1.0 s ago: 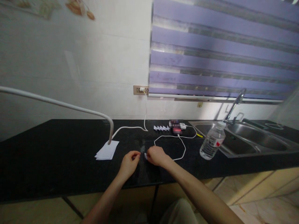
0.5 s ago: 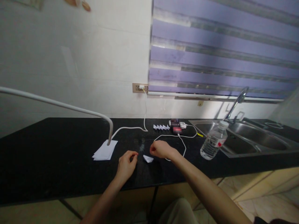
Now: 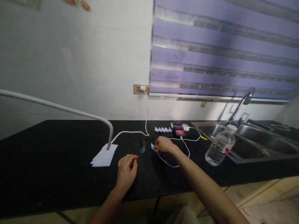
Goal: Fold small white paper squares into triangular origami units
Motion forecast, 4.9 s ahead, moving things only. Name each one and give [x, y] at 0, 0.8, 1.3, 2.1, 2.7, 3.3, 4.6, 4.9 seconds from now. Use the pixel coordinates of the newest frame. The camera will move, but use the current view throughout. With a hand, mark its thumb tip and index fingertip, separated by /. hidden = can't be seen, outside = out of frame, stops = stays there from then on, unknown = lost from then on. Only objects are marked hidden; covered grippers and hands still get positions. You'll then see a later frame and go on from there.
folded white triangular origami unit: [153, 147] [174, 134] stops
left hand: [135, 160]/[138, 159] [136, 162]/[138, 159] [136, 161]/[138, 159] [135, 161]/[139, 158] [97, 161]/[100, 158] [97, 165]/[99, 163] [98, 164]/[100, 164] [97, 161]/[99, 158]
right hand: [156, 148]/[156, 148] [174, 133]/[175, 130] [173, 133]/[174, 131] [161, 133]/[162, 133] [110, 158]/[109, 155] [107, 162]/[108, 158] [111, 154]/[112, 155] [115, 150]/[115, 152]

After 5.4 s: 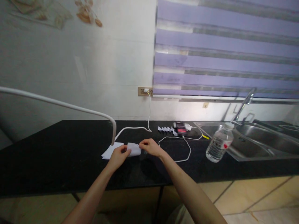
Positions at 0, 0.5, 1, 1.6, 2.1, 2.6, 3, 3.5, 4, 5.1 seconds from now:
small white paper square: [134, 149] [143, 152] [142, 153] [143, 147] [143, 148] [143, 150] stops
left hand: [132, 150]/[132, 149] [140, 151]/[140, 151] [141, 157]/[144, 154] [141, 154]/[143, 152] [140, 150]/[139, 147] [140, 151]/[140, 150] stops
right hand: [140, 146]/[138, 148] [148, 146]/[148, 152] [149, 155]/[146, 156] [148, 152]/[146, 151] [147, 150]/[146, 151] [147, 150]/[148, 145] [147, 149]/[146, 150] stops

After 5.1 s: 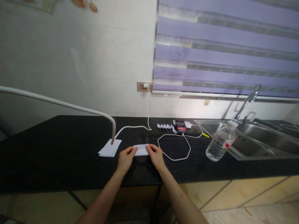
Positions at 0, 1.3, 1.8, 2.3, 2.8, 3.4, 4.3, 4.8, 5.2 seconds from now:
small white paper square: [141, 150] [143, 147] [141, 148] [141, 142] [143, 141] [141, 141] [142, 141] [143, 145] [144, 147]
left hand: [137, 148]/[138, 148] [145, 153]/[143, 156] [143, 154]/[143, 159] [141, 148]/[140, 154] [142, 147]/[143, 153] [143, 146]/[142, 152] [141, 147]/[142, 145] [144, 148]/[144, 151] [144, 149]/[144, 153]

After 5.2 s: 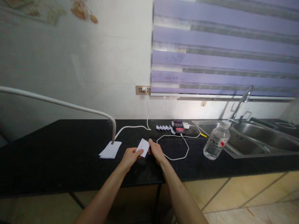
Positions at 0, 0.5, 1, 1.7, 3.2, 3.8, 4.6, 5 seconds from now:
small white paper square: [143, 147] [145, 154] [142, 145] [142, 147] [143, 149] [141, 147] [144, 150] [144, 150]
left hand: [144, 150]/[143, 154] [143, 150]/[144, 154] [139, 146]/[140, 146] [141, 149]/[141, 150] [139, 145]/[141, 149] [141, 147]/[141, 147] stops
right hand: [148, 141]/[147, 149] [144, 145]/[143, 147] [144, 147]/[146, 150] [145, 148]/[143, 147] [147, 149]/[143, 149] [146, 144]/[144, 148] [145, 147]/[144, 148] [145, 148]/[144, 148]

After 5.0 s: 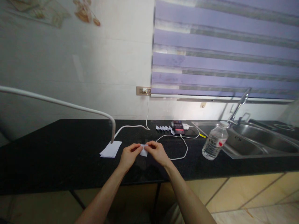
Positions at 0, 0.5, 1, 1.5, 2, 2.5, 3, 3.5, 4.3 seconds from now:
small white paper square: [144, 150] [144, 151] [144, 153] [143, 154] [149, 144] [144, 152] [143, 153] [142, 156] [141, 153]
left hand: [142, 148]/[142, 146] [143, 148]/[143, 147] [143, 148]/[143, 148] [143, 150]/[144, 151] [138, 154]/[139, 156] [143, 148]/[144, 152] [142, 149]/[141, 155] [142, 152]/[141, 156] [142, 149]/[141, 154]
right hand: [145, 147]/[144, 147] [146, 146]/[144, 148] [146, 147]/[144, 148] [144, 147]/[142, 149] [150, 139]/[148, 140] [145, 145]/[143, 146] [144, 146]/[143, 149] [143, 152]/[142, 153] [144, 149]/[144, 151]

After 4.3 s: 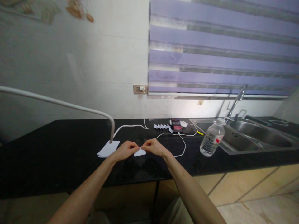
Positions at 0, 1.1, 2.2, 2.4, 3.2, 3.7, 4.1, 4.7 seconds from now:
small white paper square: [140, 152] [140, 150] [143, 142] [143, 143] [140, 144] stops
left hand: [140, 148]/[139, 153] [138, 146]/[139, 151] [144, 144]/[141, 150] [143, 144]/[140, 151] [136, 143]/[137, 145] [138, 144]/[139, 145] stops
right hand: [142, 148]/[143, 150] [145, 146]/[145, 149] [144, 145]/[144, 146] [144, 143]/[146, 147] [147, 141]/[144, 146] [145, 140]/[142, 146] [145, 140]/[142, 146] [142, 143]/[141, 145]

